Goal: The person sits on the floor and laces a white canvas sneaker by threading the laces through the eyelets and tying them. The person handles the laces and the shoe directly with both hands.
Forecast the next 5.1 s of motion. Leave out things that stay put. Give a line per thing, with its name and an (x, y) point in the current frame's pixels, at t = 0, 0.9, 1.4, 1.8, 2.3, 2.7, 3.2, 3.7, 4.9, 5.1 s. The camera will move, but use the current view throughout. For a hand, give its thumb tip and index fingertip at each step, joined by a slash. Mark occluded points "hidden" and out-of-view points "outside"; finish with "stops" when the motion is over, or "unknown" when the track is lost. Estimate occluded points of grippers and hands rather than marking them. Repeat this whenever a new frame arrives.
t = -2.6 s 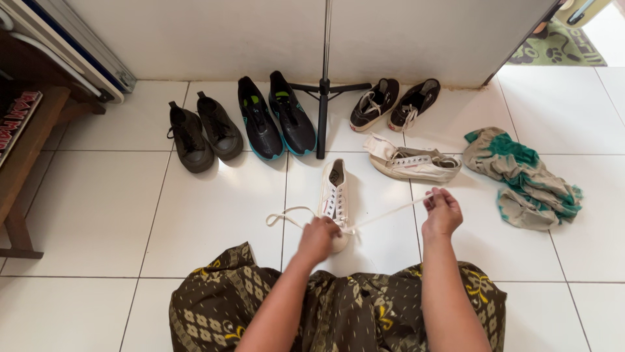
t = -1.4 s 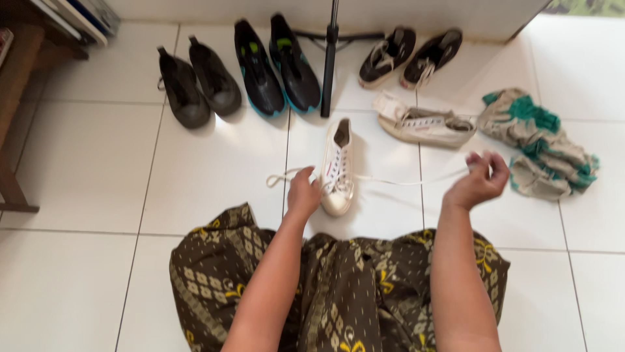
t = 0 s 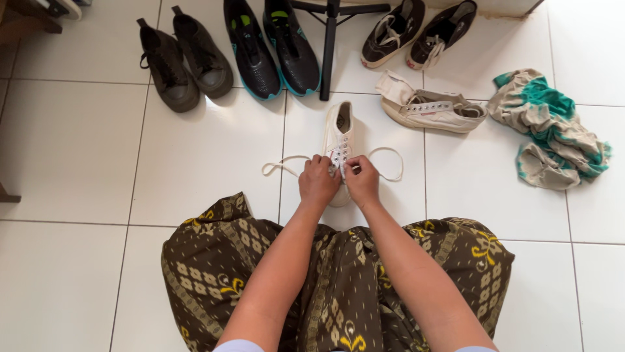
white shoelace: (338, 168) (336, 166) (337, 166) (337, 165) (336, 164) (335, 167) (328, 168) (321, 176) stops
left hand: (338, 172)/(330, 165) (336, 166)/(329, 164) (336, 167)/(330, 163) (332, 165)/(331, 160) (331, 163)/(329, 161) (322, 160)/(319, 159) (288, 154)/(289, 154) (229, 140)/(232, 135) (319, 164)/(317, 166) (307, 159)/(304, 160)
right hand: (345, 164)/(348, 163) (339, 166)/(340, 164) (339, 166)/(340, 163) (339, 166)/(339, 164) (339, 165)/(339, 160) (346, 167)/(344, 162) (374, 176)/(372, 166) (374, 172)/(377, 162) (356, 176)/(358, 172) (353, 177)/(359, 167)

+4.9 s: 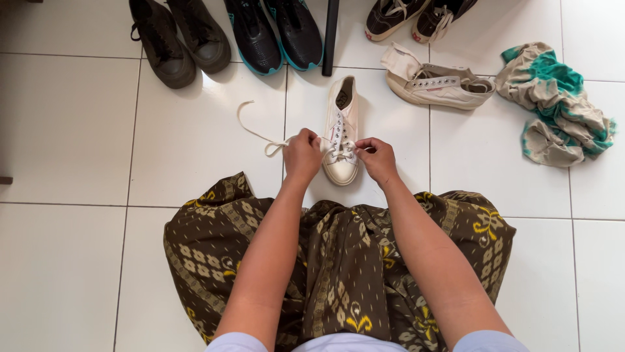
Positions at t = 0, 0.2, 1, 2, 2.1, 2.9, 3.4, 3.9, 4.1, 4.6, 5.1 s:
white shoelace: (320, 147) (321, 147) (318, 147) (336, 150) (336, 150) (298, 143) (298, 143) (294, 146) (294, 145) (286, 145) (327, 149)
left hand: (317, 139)/(314, 140) (304, 133)/(301, 134) (283, 135)/(280, 129) (334, 145)/(334, 142) (332, 144)/(334, 142) (333, 138)/(331, 150) (335, 139)/(336, 157) (336, 147)/(335, 146) (336, 145)/(336, 143) (329, 144)/(332, 142) (314, 139)/(319, 139)

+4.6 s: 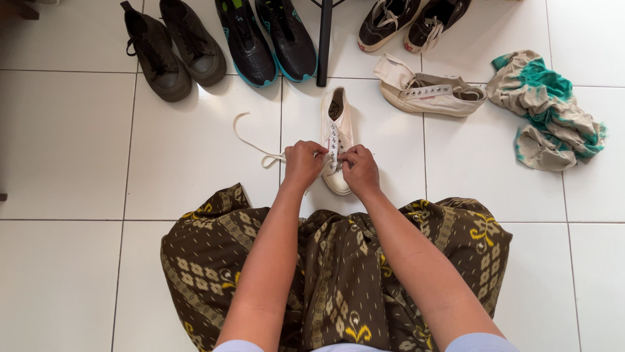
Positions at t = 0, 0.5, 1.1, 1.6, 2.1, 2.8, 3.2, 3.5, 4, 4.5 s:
white shoelace: (280, 156) (321, 159) (307, 151) (319, 155) (310, 146) (311, 156) (316, 159) (335, 154) (330, 156) (323, 155)
left hand: (322, 154)/(325, 152) (307, 149)/(312, 149) (322, 167)/(320, 165) (312, 141)/(308, 139) (243, 48)/(237, 46) (307, 118)/(309, 115) (293, 122)/(284, 105) (336, 153)/(344, 150) (301, 164)/(302, 171) (277, 167)/(275, 170)
right hand: (344, 162)/(339, 159) (348, 163)/(347, 152) (345, 167)/(346, 156) (343, 172)/(344, 158) (342, 172)/(343, 159) (323, 161)/(324, 154) (335, 141)/(334, 132) (349, 133)/(345, 120) (412, 108)/(403, 109) (415, 120)/(408, 128)

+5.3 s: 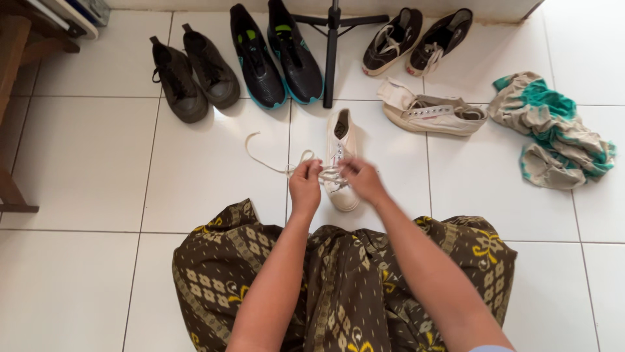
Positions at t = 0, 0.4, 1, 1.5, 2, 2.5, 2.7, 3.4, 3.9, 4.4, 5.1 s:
white canvas sneaker: (342, 158) (344, 156) (345, 151) (344, 149) (344, 150) (343, 148) (342, 150) (348, 156) (356, 165) (354, 160) (354, 160)
white shoelace: (327, 175) (307, 166) (304, 162) (304, 162) (304, 163) (305, 161) (306, 162) (348, 166) (353, 169) (314, 159) (352, 174)
left hand: (316, 163)/(320, 162) (337, 174)/(339, 171) (345, 169)/(345, 168) (342, 167)/(344, 164) (342, 170)/(344, 167) (341, 168)/(345, 165) (341, 168)/(346, 164) (344, 166)/(343, 164) (334, 174)/(335, 167) (336, 175)/(340, 169) (342, 179)/(345, 174)
right hand: (340, 169)/(337, 162) (349, 159)/(343, 135) (350, 154)/(357, 134) (354, 154)/(359, 133) (353, 155)/(358, 134) (351, 155)/(359, 131) (359, 159)/(363, 150) (401, 153)/(398, 154) (483, 161)/(482, 158) (422, 203)/(372, 170) (456, 307)/(411, 247)

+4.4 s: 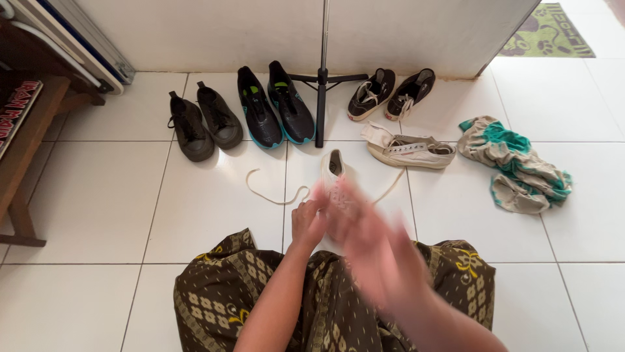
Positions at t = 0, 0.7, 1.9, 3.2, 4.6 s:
white shoelace: (301, 196) (335, 208) (334, 205) (336, 207) (338, 210)
right hand: (382, 213)/(344, 191) (396, 271)/(362, 228) (357, 204)/(358, 203) (353, 203)/(354, 199) (350, 209)/(350, 201)

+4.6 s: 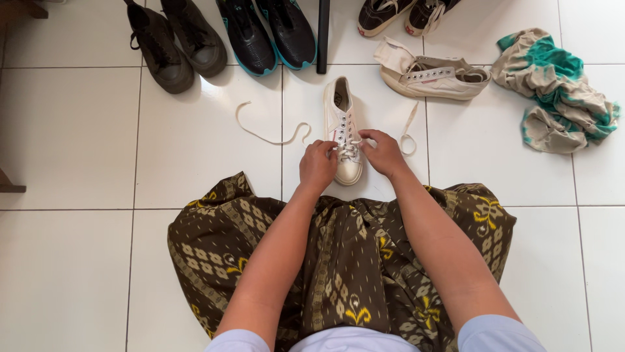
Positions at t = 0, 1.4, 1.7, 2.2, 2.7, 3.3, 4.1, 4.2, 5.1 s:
right hand: (361, 144)/(362, 135) (358, 145)/(358, 144) (356, 147)/(356, 146) (355, 145)/(355, 143) (357, 145)/(358, 145) (356, 147)/(357, 145) stops

